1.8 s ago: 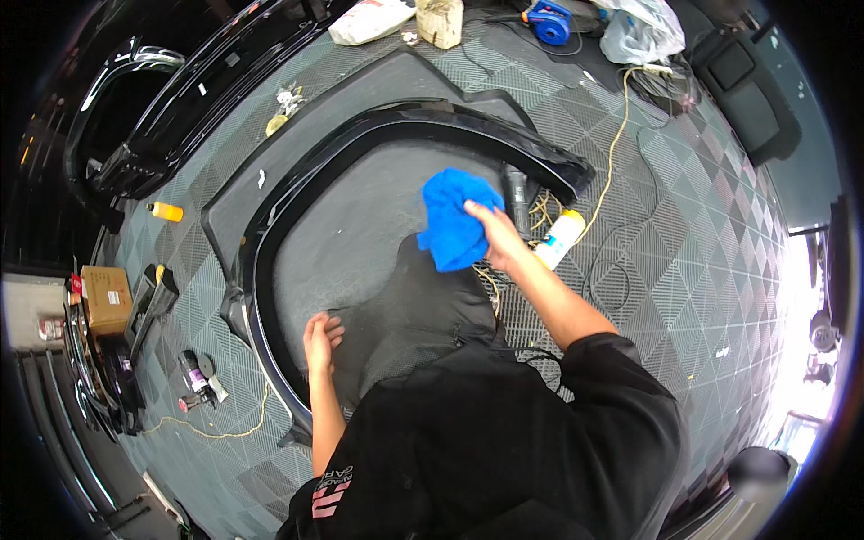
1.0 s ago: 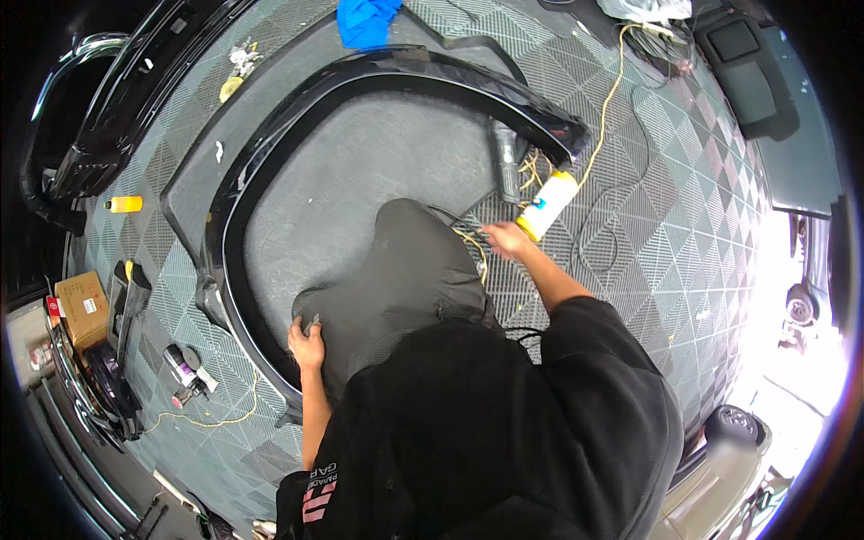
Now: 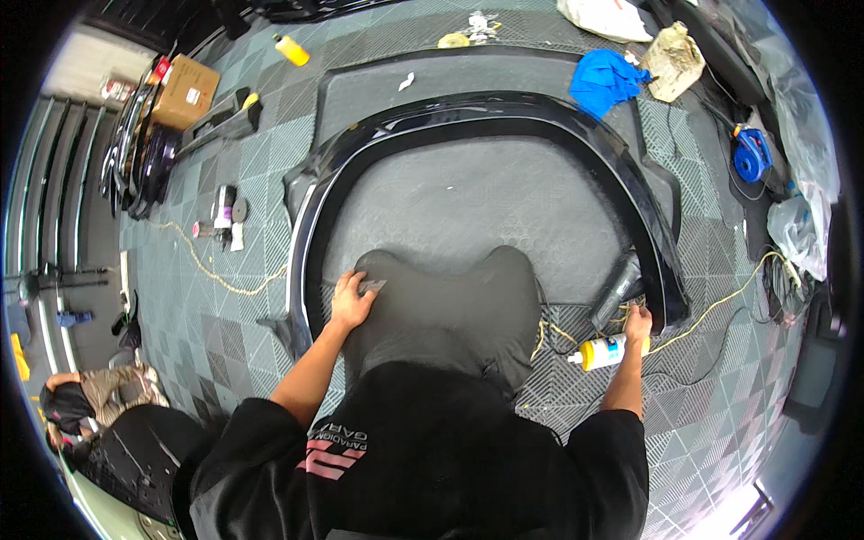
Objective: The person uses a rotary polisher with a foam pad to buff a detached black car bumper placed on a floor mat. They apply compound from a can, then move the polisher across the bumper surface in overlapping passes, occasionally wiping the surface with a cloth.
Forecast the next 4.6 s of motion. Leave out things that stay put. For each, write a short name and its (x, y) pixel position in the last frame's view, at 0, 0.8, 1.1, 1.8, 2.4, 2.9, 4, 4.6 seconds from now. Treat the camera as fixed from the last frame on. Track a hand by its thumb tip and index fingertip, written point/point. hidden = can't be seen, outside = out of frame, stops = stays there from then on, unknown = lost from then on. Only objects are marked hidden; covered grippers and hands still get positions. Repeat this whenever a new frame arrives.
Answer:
black rotary polisher: (617, 290) (616, 285) (616, 287) (573, 292) (475, 193) (435, 189) (450, 191) (453, 194)
green foam pad: hidden hidden hidden (602, 295) (483, 190) (474, 212) (356, 97) (356, 97)
dark gray foam pad: (240, 211) (240, 211) (240, 211) (240, 211) (240, 211) (240, 211) hidden (261, 199)
curved glossy black bumper piece: (473, 111) (473, 111) (475, 109) (457, 112) (432, 121) stops
left hand: (373, 292)/(361, 274) (591, 204)/(590, 212) (621, 198)/(614, 196) (626, 179)/(619, 184) (480, 156)/(468, 164) (482, 188)/(470, 186) (251, 199)/(231, 205) (270, 206)/(254, 207)
right hand: (633, 301)/(636, 308) (614, 285)/(631, 293) (621, 288)/(629, 286) (577, 324)/(572, 312) (492, 225)/(496, 185) (467, 223)/(480, 195) (489, 229)/(500, 203) (490, 233)/(510, 201)

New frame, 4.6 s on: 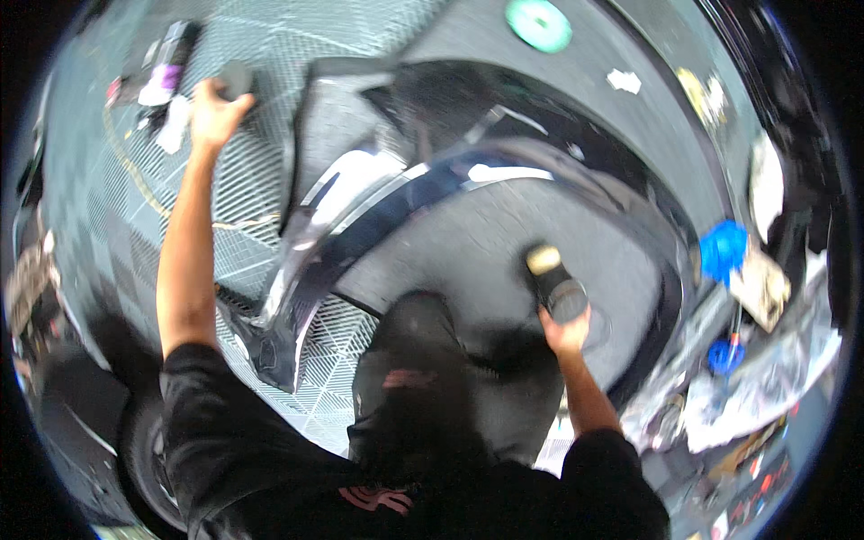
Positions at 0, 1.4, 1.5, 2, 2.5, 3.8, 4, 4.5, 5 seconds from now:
black rotary polisher: (556, 286) (626, 494) (628, 490) (625, 492) (621, 492) (563, 362) (570, 376) (562, 389) (596, 413)
dark gray foam pad: (235, 81) (629, 443) (630, 441) (624, 435) (619, 437) (506, 334) (520, 354) (521, 364) (557, 414)
black compound bottle with purple label: (166, 70) (166, 70) (166, 70) (166, 70) (166, 70) (166, 70) (168, 78) (181, 75) (82, 200)
left hand: (248, 98)/(217, 84) (613, 476)/(662, 404) (614, 474)/(663, 405) (605, 470)/(653, 412) (601, 479)/(647, 419) (254, 153)/(266, 137) (182, 84)/(145, 75) (194, 86)/(155, 84) (89, 192)/(99, 169)
right hand: (541, 310)/(580, 293) (621, 520)/(547, 528) (623, 518)/(546, 527) (635, 512)/(551, 527) (615, 520)/(553, 531) (574, 393)/(555, 364) (602, 379)/(555, 382) (595, 386)/(543, 389) (611, 446)/(558, 419)

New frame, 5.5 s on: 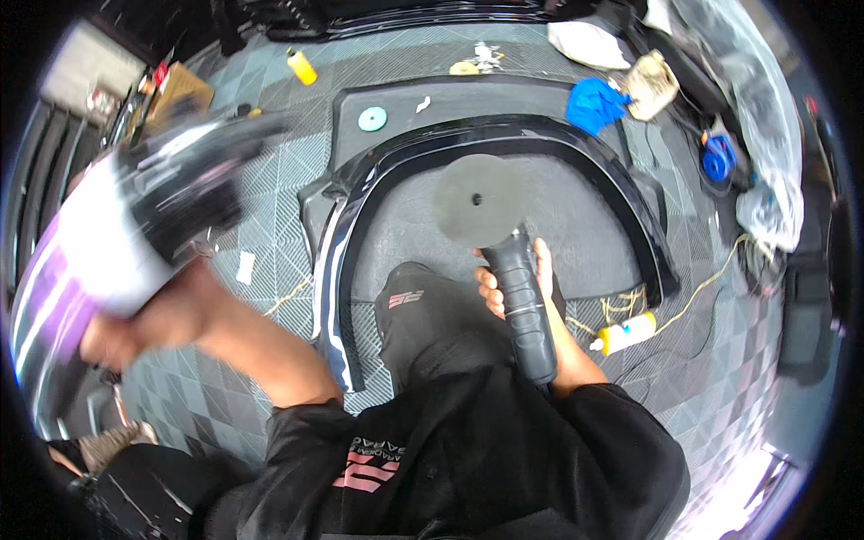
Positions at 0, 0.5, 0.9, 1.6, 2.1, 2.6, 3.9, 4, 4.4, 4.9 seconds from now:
black rotary polisher: (517, 290) (521, 316) (532, 326) (531, 328) (534, 332) (531, 332) (600, 313) (604, 319) (613, 333) (587, 359)
dark gray foam pad: (478, 200) (475, 231) (504, 234) (509, 236) (505, 236) (496, 242) (597, 239) (601, 245) (628, 261) (599, 276)
black compound bottle with purple label: (115, 236) (295, 144) (455, 201) (500, 271) (400, 227) (455, 148) (554, 216) (594, 237) (601, 268) (606, 309)
left hand: (106, 333)/(122, 185) (339, 185)/(293, 33) (447, 227)/(406, 118) (472, 289)/(413, 163) (376, 218)/(336, 146) (450, 145)/(406, 94) (561, 259)/(548, 267) (574, 281)/(565, 287) (558, 240)/(557, 228) (576, 323)/(622, 235)
right hand: (543, 236)/(474, 249) (543, 270)/(487, 284) (556, 276)/(501, 288) (552, 276)/(497, 292) (555, 278)/(503, 295) (552, 281)/(498, 298) (622, 288)/(584, 272) (626, 294)/(589, 273) (639, 306)/(598, 286) (618, 312)/(566, 308)

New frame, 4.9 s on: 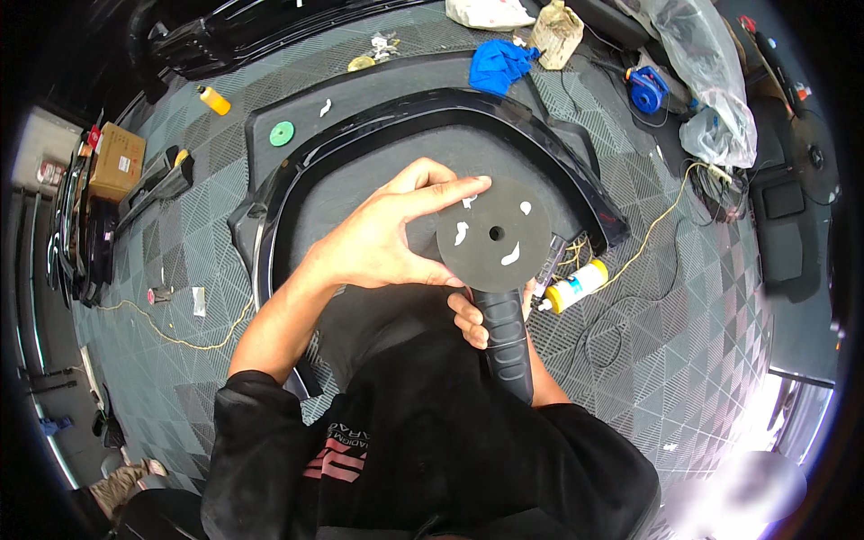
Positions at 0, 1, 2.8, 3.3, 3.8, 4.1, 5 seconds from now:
black rotary polisher: (502, 324) (492, 340) (556, 260) (614, 289) (620, 252) (620, 256) (599, 171)
dark gray foam pad: (495, 234) (477, 238) (556, 186) (620, 243) (608, 228) (609, 232) (574, 164)
left hand: (451, 288)/(480, 182) (431, 300)/(449, 254) (480, 261)/(480, 205) (365, 243)/(342, 214) (364, 253)/(340, 224) (377, 251)/(355, 221) (385, 191)/(358, 186)
right hand: (531, 267)/(462, 275) (526, 283)/(447, 297) (578, 261)/(540, 241) (628, 276)/(620, 278) (617, 244)/(630, 246) (623, 245)/(621, 251) (604, 155)/(596, 170)

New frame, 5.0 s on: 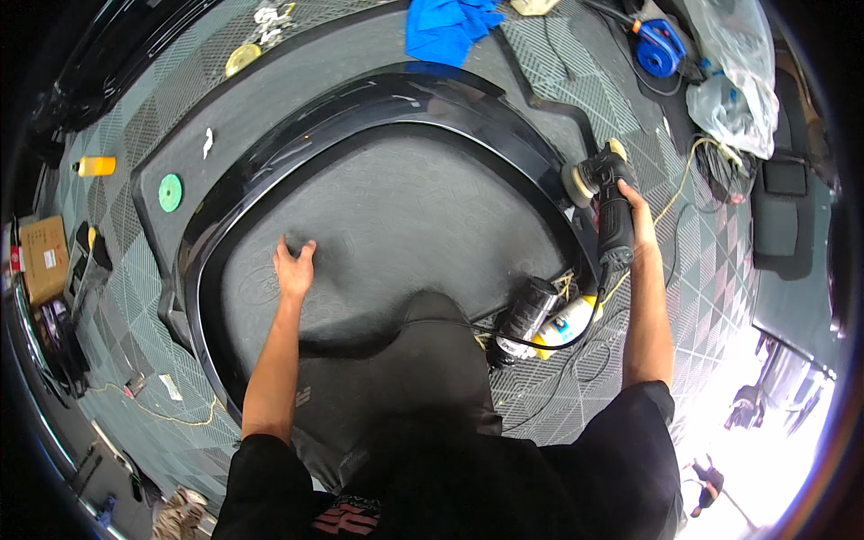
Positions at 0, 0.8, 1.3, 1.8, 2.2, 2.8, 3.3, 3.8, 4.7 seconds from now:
black rotary polisher: (609, 200) (453, 57) (328, 52) (200, 143) (151, 239) (156, 294) (158, 235) (167, 292) (330, 96)
dark gray foam pad: (574, 185) (415, 79) (317, 93) (209, 183) (162, 268) (165, 320) (168, 258) (171, 315) (302, 114)
curved glossy black bumper piece: (331, 119) (299, 161) (278, 173) (263, 187) (263, 198) (268, 209) (260, 198) (259, 165) (268, 187)
left hand: (312, 242)/(279, 234) (259, 203)/(276, 205) (220, 268)/(240, 266) (212, 313)/(240, 290) (228, 325)/(245, 300) (230, 321)/(244, 299) (225, 323)/(245, 299) (223, 329)/(248, 300) (214, 336)/(236, 313)
right hand: (620, 178)/(604, 194) (451, 40)/(452, 62) (308, 36)/(327, 54) (182, 136)/(203, 141) (139, 239)/(157, 234) (145, 303)/(154, 277) (150, 252)/(163, 220) (173, 311)/(165, 261) (305, 122)/(349, 83)

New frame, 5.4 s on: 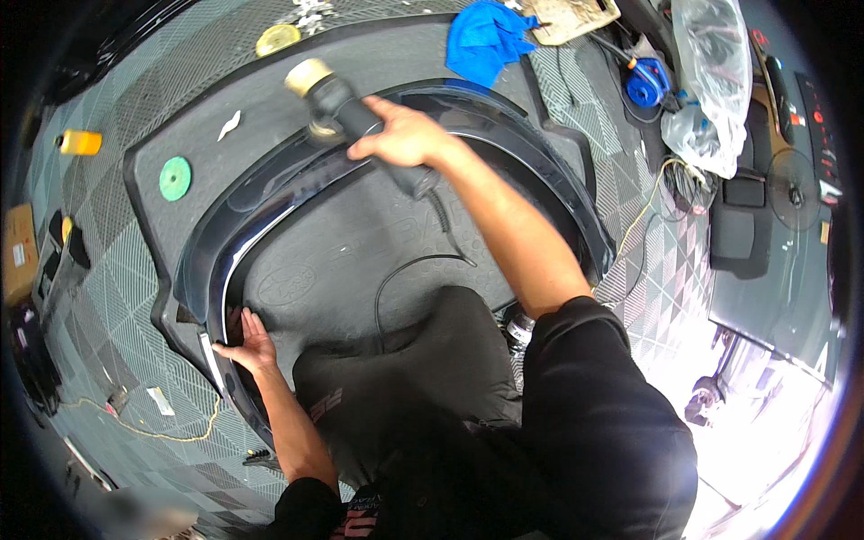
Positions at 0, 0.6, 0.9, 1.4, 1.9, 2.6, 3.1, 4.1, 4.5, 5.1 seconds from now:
black rotary polisher: (362, 124) (591, 201) (605, 243) (463, 145) (209, 311) (405, 174) (231, 297) (532, 184) (583, 250) (602, 311)
dark gray foam pad: (324, 134) (565, 173) (584, 225) (422, 124) (197, 287) (355, 155) (219, 267) (556, 171) (585, 227) (601, 274)
curved glossy black bumper piece: (313, 155) (343, 131) (340, 134) (296, 167) (300, 170) (257, 210) (342, 109) (342, 109) (382, 79) (377, 81)
left hand: (210, 345)/(231, 312) (205, 343)/(224, 310) (207, 343)/(227, 310) (215, 340)/(238, 305) (217, 338)/(239, 304) (214, 334)/(236, 318) (189, 256)/(168, 255) (552, 162)/(533, 109) (522, 185)/(518, 148) (497, 194)/(515, 150)
right hand: (356, 155)/(374, 100) (590, 207)/(589, 195) (604, 242)/(603, 239) (450, 180)/(484, 137) (255, 346)/(233, 278) (394, 218)/(408, 192) (272, 341)/(273, 286) (521, 231)/(534, 207) (565, 282)/(581, 270) (590, 323)/(589, 316)

